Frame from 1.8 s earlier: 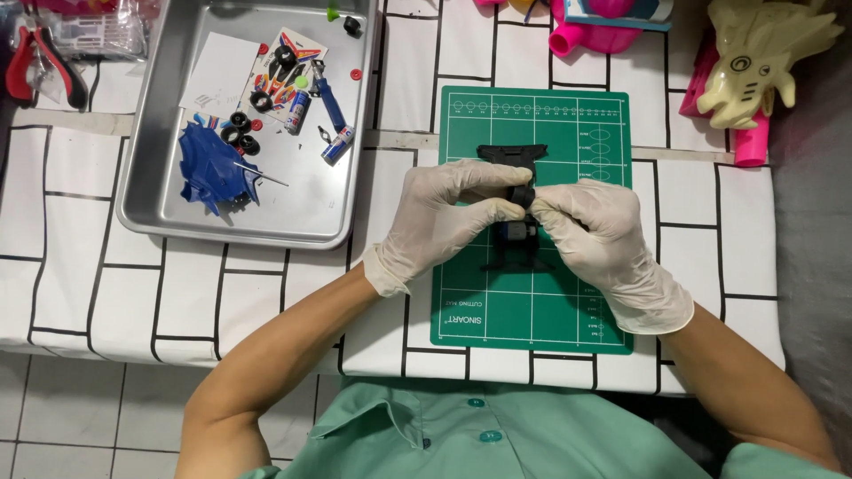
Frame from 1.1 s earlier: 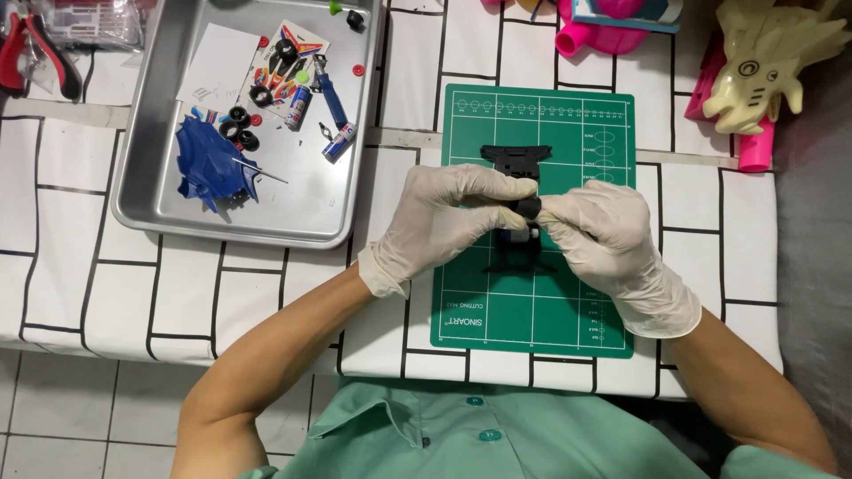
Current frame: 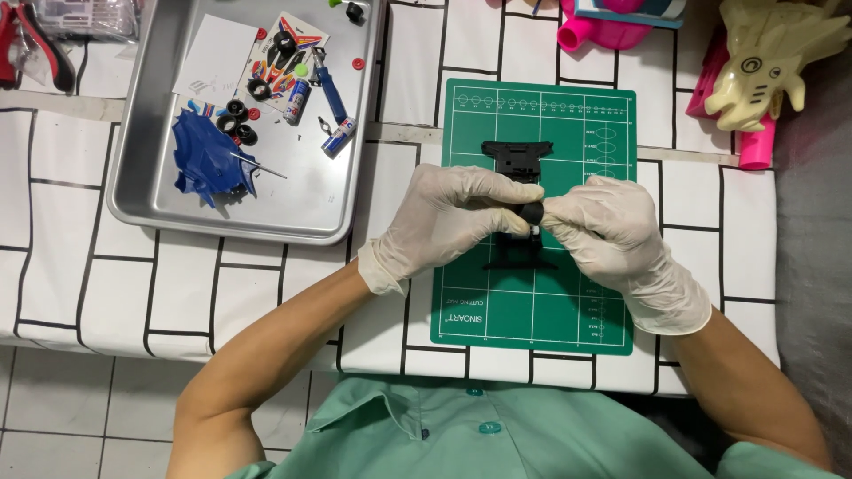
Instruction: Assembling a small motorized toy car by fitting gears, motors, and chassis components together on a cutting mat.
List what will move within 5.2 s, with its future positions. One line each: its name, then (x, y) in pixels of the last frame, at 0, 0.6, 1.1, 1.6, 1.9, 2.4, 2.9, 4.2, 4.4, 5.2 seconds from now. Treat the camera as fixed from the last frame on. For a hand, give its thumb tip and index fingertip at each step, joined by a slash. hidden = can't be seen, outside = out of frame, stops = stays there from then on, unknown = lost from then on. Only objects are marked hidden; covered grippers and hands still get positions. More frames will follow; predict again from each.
black toy wheel: (531, 213) (529, 201) (526, 201) (527, 191) (527, 199) (524, 201) (527, 197) (525, 191) (524, 180) (516, 163)
left hand: (538, 231)/(540, 184) (537, 218)/(534, 174) (531, 213)/(530, 180) (528, 196)/(531, 170) (530, 211)/(532, 178) (530, 215)/(529, 183) (535, 213)/(535, 178) (531, 205)/(532, 167) (529, 190)/(530, 158) (516, 167)/(527, 131)
right hand: (544, 207)/(537, 221) (546, 193)/(531, 207) (537, 195)/(527, 207) (535, 191)/(528, 195) (536, 198)/(531, 206) (534, 200)/(533, 218) (534, 198)/(528, 208) (537, 196)/(530, 195) (536, 189)/(530, 185) (551, 175)/(541, 168)

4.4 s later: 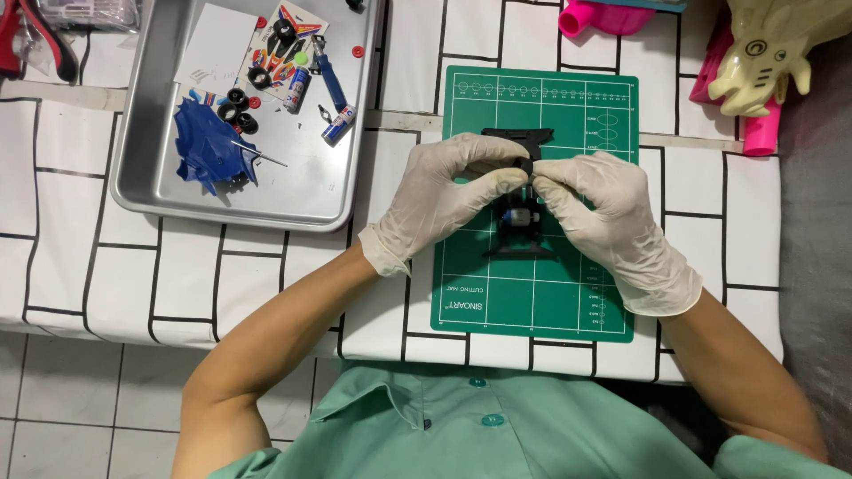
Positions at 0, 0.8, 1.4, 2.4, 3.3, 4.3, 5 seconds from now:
black toy wheel: (523, 166) (515, 149) (496, 140) (523, 162) (572, 152) hidden hidden
thin metal axle: hidden (531, 155) (533, 147) (536, 166) (581, 136) (558, 147) (549, 147)
black toy wheel: (237, 97) (237, 97) (237, 97) (237, 97) (237, 97) (233, 61) (469, 154)
left hand: (528, 176)/(529, 144) (515, 153)/(526, 116) (509, 153)/(505, 112) (522, 170)/(524, 131) (435, 97)/(432, 76) (234, 66)/(225, 55) (480, 166)/(480, 144)
right hand: (536, 176)/(530, 171) (551, 162)/(540, 154) (550, 164)/(560, 135) (538, 170)/(542, 157) (582, 140)/(577, 136) (584, 148)/(574, 140) (569, 157)/(564, 148)

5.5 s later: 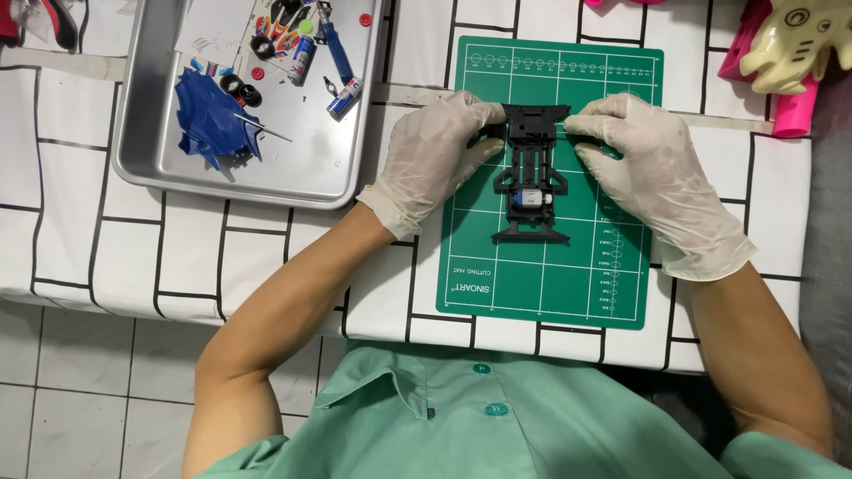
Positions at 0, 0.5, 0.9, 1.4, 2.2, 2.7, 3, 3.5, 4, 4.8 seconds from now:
left hand: (500, 140)/(498, 114) (505, 142)/(509, 118) (507, 143)/(511, 116) (506, 144)/(510, 120) (502, 134)/(501, 116) (511, 125)/(509, 109) (512, 125)/(510, 108) (495, 142)/(502, 115) (503, 151)/(507, 126) (504, 149)/(510, 127)

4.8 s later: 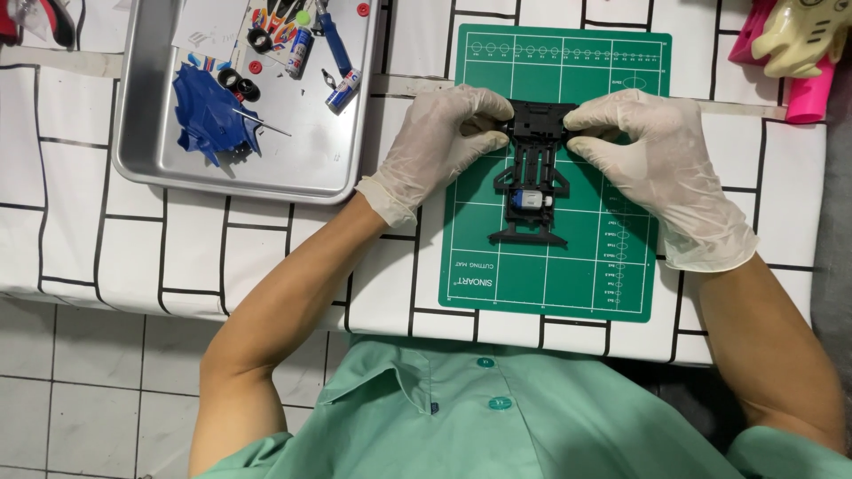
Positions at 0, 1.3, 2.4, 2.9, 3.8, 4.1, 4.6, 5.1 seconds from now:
black toy car chassis with motor: (534, 173) (531, 176) (527, 175) (544, 181) (564, 179) (562, 177) (560, 181) (563, 184)
black toy wheel: (506, 128) (502, 134) (499, 129) (526, 136) (548, 133) (547, 131) (543, 136) (542, 140)
black toy tire: (260, 40) (260, 40) (260, 40) (260, 40) hidden hidden (360, 14) (529, 141)
left hand: (506, 140)/(512, 117) (504, 146)/(509, 123) (506, 140)/(515, 114) (527, 149)/(532, 124) (342, 10)/(339, 6) (264, 42)/(272, 27) (371, 28)/outside (528, 158)/(533, 117)
right hand: (570, 141)/(570, 116) (565, 141)/(563, 122) (563, 136)/(554, 123) (563, 129)/(579, 64) (553, 142)/(563, 100) (552, 139)/(565, 85) (546, 149)/(559, 89) (536, 152)/(557, 86)

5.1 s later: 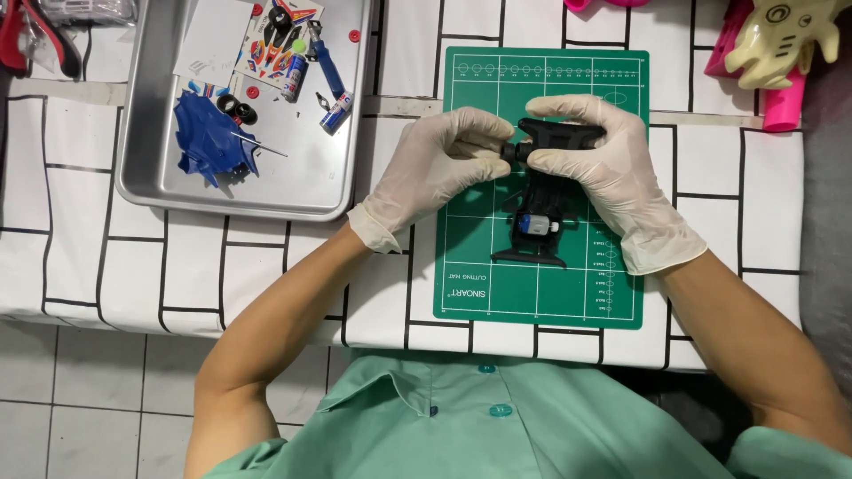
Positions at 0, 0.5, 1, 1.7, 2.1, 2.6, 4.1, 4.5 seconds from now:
right hand: (517, 163)/(534, 100) (512, 164)/(530, 103) (509, 165)/(526, 110) (510, 163)/(528, 107) (511, 168)/(528, 112) (514, 164)/(531, 102) (510, 170)/(528, 117) (512, 166)/(530, 103)

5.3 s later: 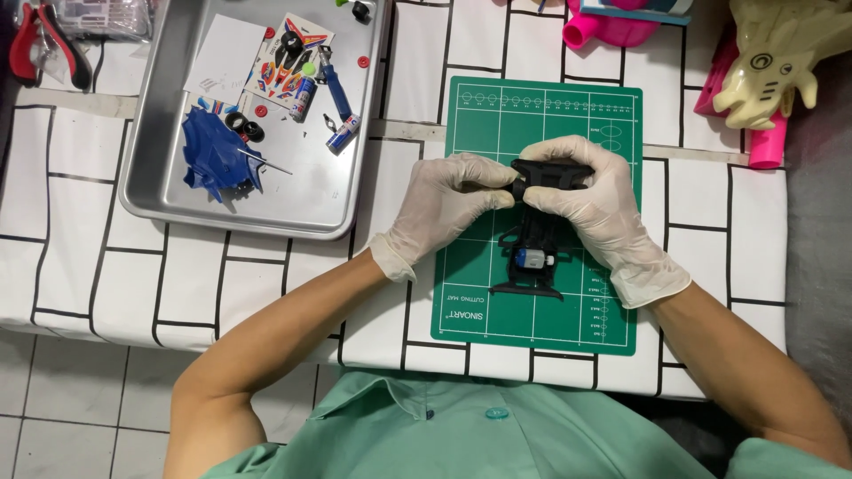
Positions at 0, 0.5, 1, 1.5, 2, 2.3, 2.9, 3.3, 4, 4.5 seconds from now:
black toy car chassis with motor: (539, 229) (540, 231) (544, 229) (543, 228) (531, 219) (526, 213) (517, 185) (516, 193) stops
black toy wheel: hidden hidden hidden hidden hidden (568, 184) (550, 144) (546, 152) stops
black toy tire: (518, 188) (518, 189) (520, 189) (522, 186) (520, 171) (509, 168) (489, 141) (488, 152) stops
left hand: (518, 203)/(518, 171) (520, 206)/(518, 176) (521, 203)/(520, 173) (524, 201)/(521, 170) (523, 177)/(520, 157) (521, 177)/(513, 161) (489, 151)/(492, 130) (486, 161)/(486, 135) (478, 153)/(486, 139) (364, 66)/(375, 66)
right hand: (516, 199)/(529, 148) (515, 200)/(528, 150) (519, 197)/(531, 142) (518, 195)/(528, 140) (532, 173)/(529, 132) (548, 151)/(531, 124) (544, 158)/(555, 123) (546, 166)/(550, 139) (557, 150)/(553, 135) (562, 144)/(559, 135)

